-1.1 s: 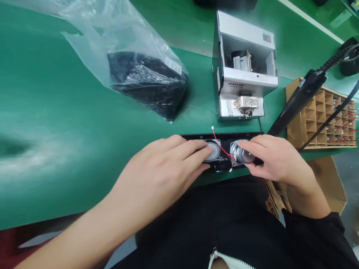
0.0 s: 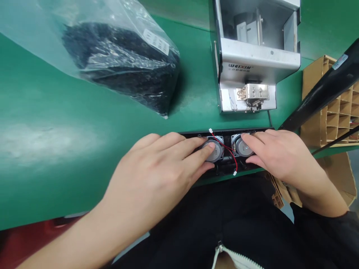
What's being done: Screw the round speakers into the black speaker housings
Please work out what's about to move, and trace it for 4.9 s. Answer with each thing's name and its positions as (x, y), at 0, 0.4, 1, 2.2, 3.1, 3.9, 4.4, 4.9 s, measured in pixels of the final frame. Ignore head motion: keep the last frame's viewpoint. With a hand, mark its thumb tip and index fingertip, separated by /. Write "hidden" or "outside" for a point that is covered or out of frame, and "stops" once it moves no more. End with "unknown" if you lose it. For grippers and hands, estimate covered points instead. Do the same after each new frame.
black electric screwdriver: (323, 91) (323, 91) (323, 91) (323, 91) outside outside hidden hidden
left hand: (208, 157)/(213, 149) (211, 157)/(213, 147) (211, 155)/(210, 145) (219, 157)/(242, 145) (239, 149)/(240, 144) (240, 148)/(242, 145) (235, 149)/(242, 146) (234, 149)/(243, 147)
right hand: (247, 156)/(245, 141) (246, 153)/(244, 140) (244, 153)/(242, 141) (314, 129)/(318, 93) outside unknown

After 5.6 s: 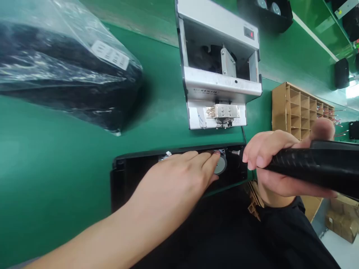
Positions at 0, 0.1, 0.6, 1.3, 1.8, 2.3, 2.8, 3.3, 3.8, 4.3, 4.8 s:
black electric screwdriver: (314, 164) (304, 156) (284, 151) (295, 183) (304, 195) (306, 163) hidden hidden (293, 204) (277, 213) (295, 264)
left hand: (210, 170)/(219, 157) (210, 170)/(218, 156) (212, 168)/(218, 159) (211, 167)/(219, 156) (210, 166)/(215, 161) (211, 165)/(215, 160) (214, 165)/(220, 154) (211, 169)/(216, 159) (214, 169)/(215, 163) (215, 167)/(216, 164) (213, 168)/(217, 160)
right hand: (329, 183)/(323, 123) (315, 176)/(311, 121) (316, 185)/(291, 123) (240, 171)/(241, 110) (275, 209)/(252, 151) (323, 194)/(288, 111) unknown

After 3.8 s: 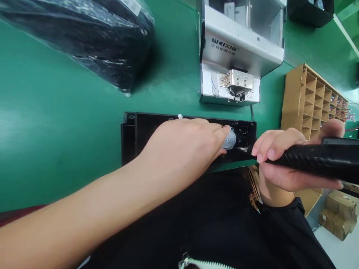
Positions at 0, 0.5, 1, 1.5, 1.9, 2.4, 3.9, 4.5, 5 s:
black electric screwdriver: (317, 160) (305, 166) (319, 202) (321, 167) hidden hidden (236, 105) (244, 103) hidden
left hand: (219, 147)/(220, 142) (220, 145)/(221, 143) (219, 146)/(223, 140) (216, 141)/(223, 138) (215, 163)/(220, 153) (203, 166)/(221, 157) (212, 166)/(222, 157) (212, 166)/(222, 157) (213, 162)/(221, 156)
right hand: (355, 194)/(337, 128) (307, 196)/(321, 131) (299, 216)/(276, 172) (317, 206)/(307, 134) unknown

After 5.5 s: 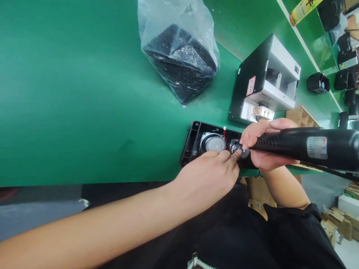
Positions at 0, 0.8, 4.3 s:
left hand: (228, 166)/(232, 164) (217, 164)/(220, 171) (212, 161)/(220, 158)

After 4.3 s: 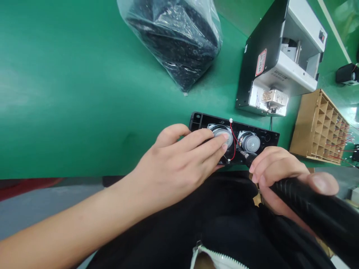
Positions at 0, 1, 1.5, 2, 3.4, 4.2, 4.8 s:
black electric screwdriver: hidden (342, 162) (337, 156) hidden (355, 104) (358, 95) (326, 109)
left hand: (219, 153)/(228, 149) (213, 139)/(217, 145) (218, 140)/(219, 140) (219, 139)/(219, 142) (222, 138)/(216, 144) (220, 137)/(217, 145) (220, 134)/(215, 141)

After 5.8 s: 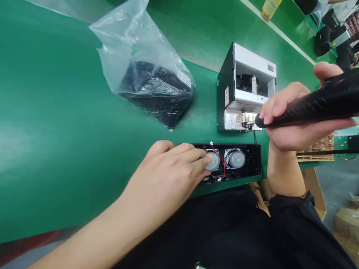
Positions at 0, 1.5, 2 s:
black electric screwdriver: hidden (269, 180) (256, 178)
left hand: (206, 163)/(205, 166) (206, 162)/(203, 174) (207, 161)/(205, 172)

